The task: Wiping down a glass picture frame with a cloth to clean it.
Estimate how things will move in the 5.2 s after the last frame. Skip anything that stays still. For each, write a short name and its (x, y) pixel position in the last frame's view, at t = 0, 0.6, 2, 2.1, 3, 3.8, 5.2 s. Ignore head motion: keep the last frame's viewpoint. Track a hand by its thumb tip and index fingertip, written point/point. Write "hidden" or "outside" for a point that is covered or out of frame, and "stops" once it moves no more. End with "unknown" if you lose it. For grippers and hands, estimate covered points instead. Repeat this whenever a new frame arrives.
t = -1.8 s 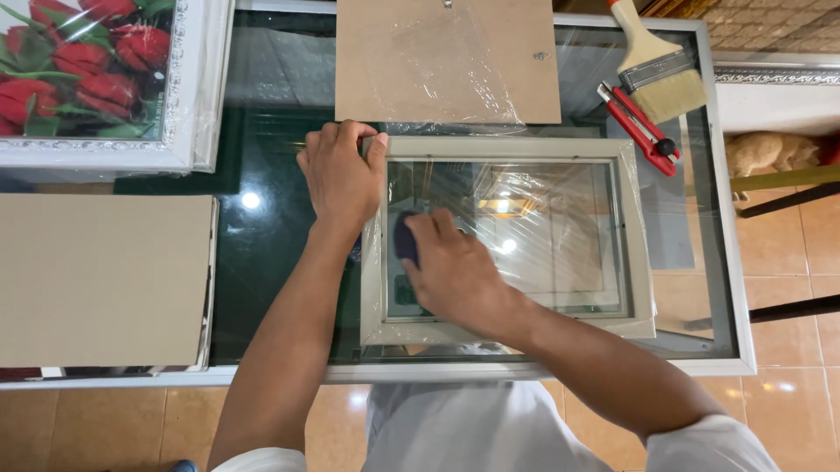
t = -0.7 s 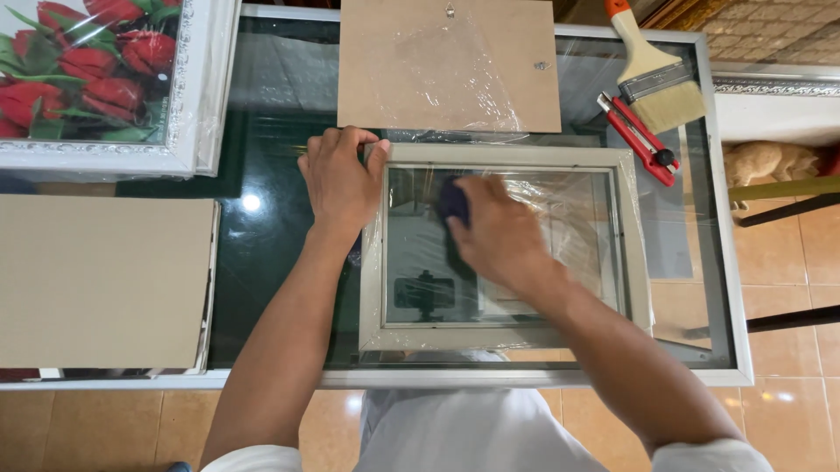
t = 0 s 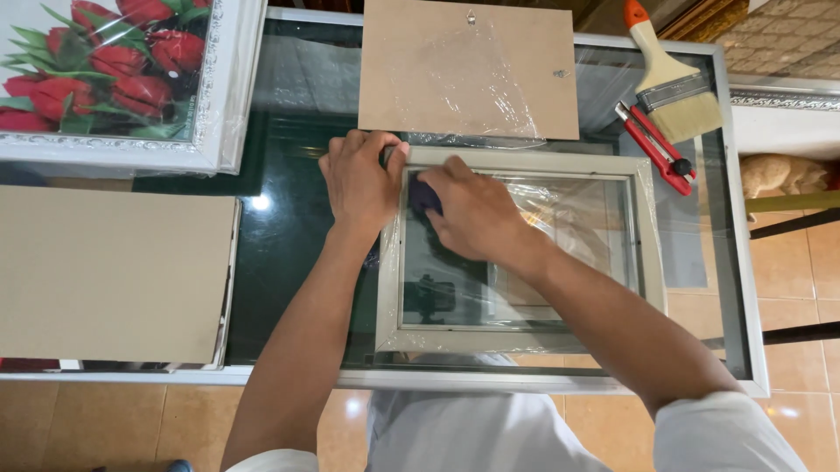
dark navy cleaning cloth: (424, 195) (423, 274) (547, 243) (617, 225) (638, 223) (613, 214) (416, 309)
right hand: (433, 213)/(424, 182) (439, 290)/(423, 269) (551, 266)/(541, 232) (618, 246)/(612, 215) (641, 233)/(635, 209) (615, 228)/(614, 199) (441, 310)/(412, 326)

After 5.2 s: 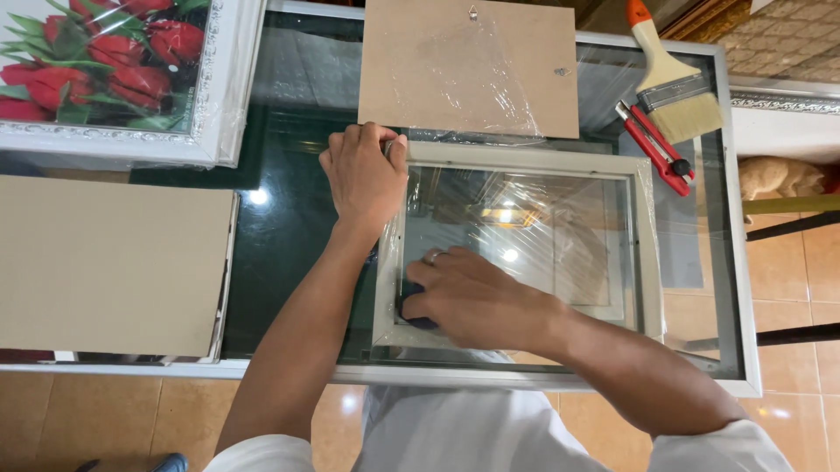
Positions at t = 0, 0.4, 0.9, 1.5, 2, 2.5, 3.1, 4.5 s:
dark navy cleaning cloth: (416, 304) (557, 290) (422, 179) (440, 183) (459, 248) (465, 270) (484, 202) (542, 247)
right hand: (441, 306)/(412, 321) (579, 311)/(542, 289) (429, 193)/(425, 167) (450, 194)/(437, 172) (470, 268)/(452, 248) (492, 298)/(455, 274) (515, 223)/(473, 203) (570, 270)/(522, 253)

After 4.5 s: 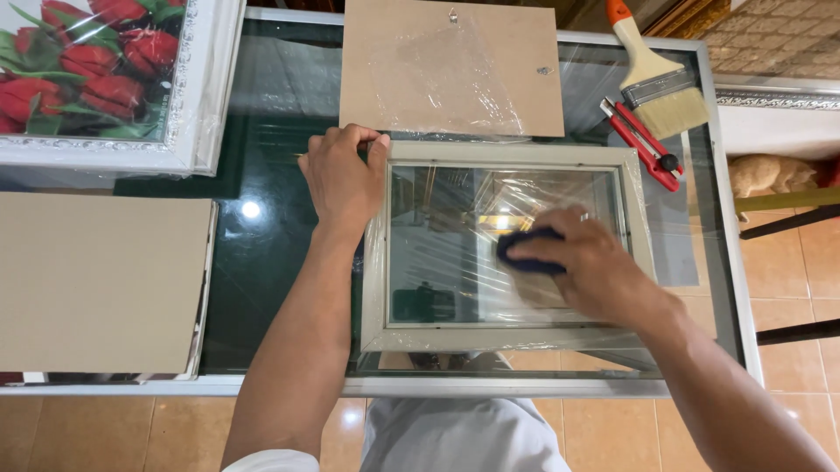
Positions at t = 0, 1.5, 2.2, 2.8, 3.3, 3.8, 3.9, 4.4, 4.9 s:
dark navy cleaning cloth: (530, 250) (596, 217) (558, 190) (540, 179) (491, 297) (460, 226) (453, 284) (423, 172) (397, 278)
right hand: (559, 274)/(510, 257) (631, 241)/(582, 214) (593, 212)/(547, 184) (560, 203)/(526, 171) (521, 324)/(470, 297) (487, 254)/(450, 230) (486, 310)/(441, 291) (451, 193)/(422, 157) (424, 298)/(392, 276)

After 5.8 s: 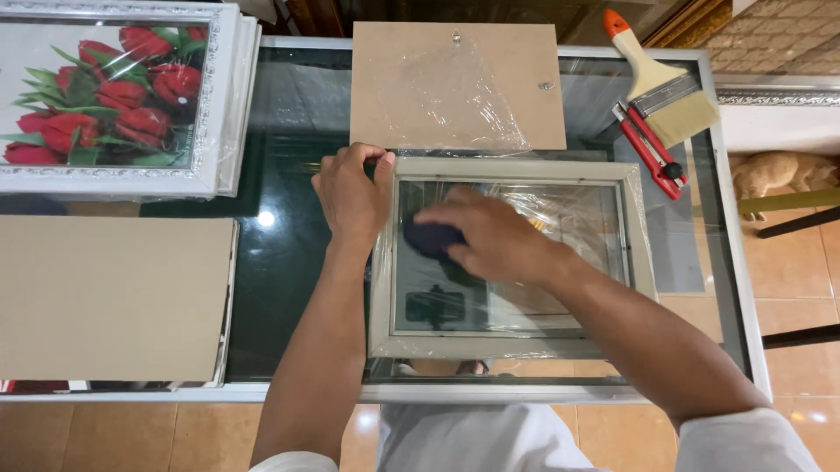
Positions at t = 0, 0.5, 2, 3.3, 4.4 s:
dark navy cleaning cloth: (432, 236) (575, 207) (456, 239) (460, 306) (608, 209)
right hand: (453, 254)/(418, 225) (587, 229)/(572, 195) (466, 265)/(466, 219) (490, 315)/(446, 307) (623, 222)/(613, 198)

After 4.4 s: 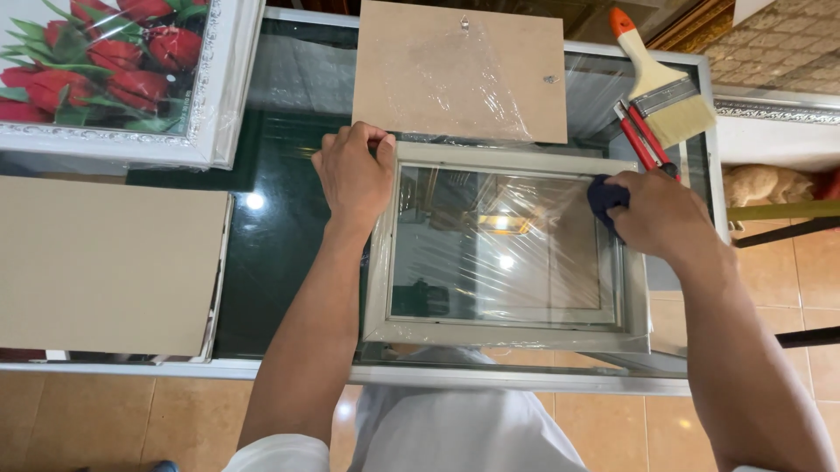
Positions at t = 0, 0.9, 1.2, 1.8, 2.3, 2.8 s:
dark navy cleaning cloth: (608, 202) (457, 261) (597, 252) (562, 229) (402, 200) (550, 209)
right hand: (622, 214)/(613, 191) (487, 289)/(448, 255) (595, 274)/(601, 238) (564, 251)/(574, 215) (411, 233)/(414, 189) (544, 228)/(562, 195)

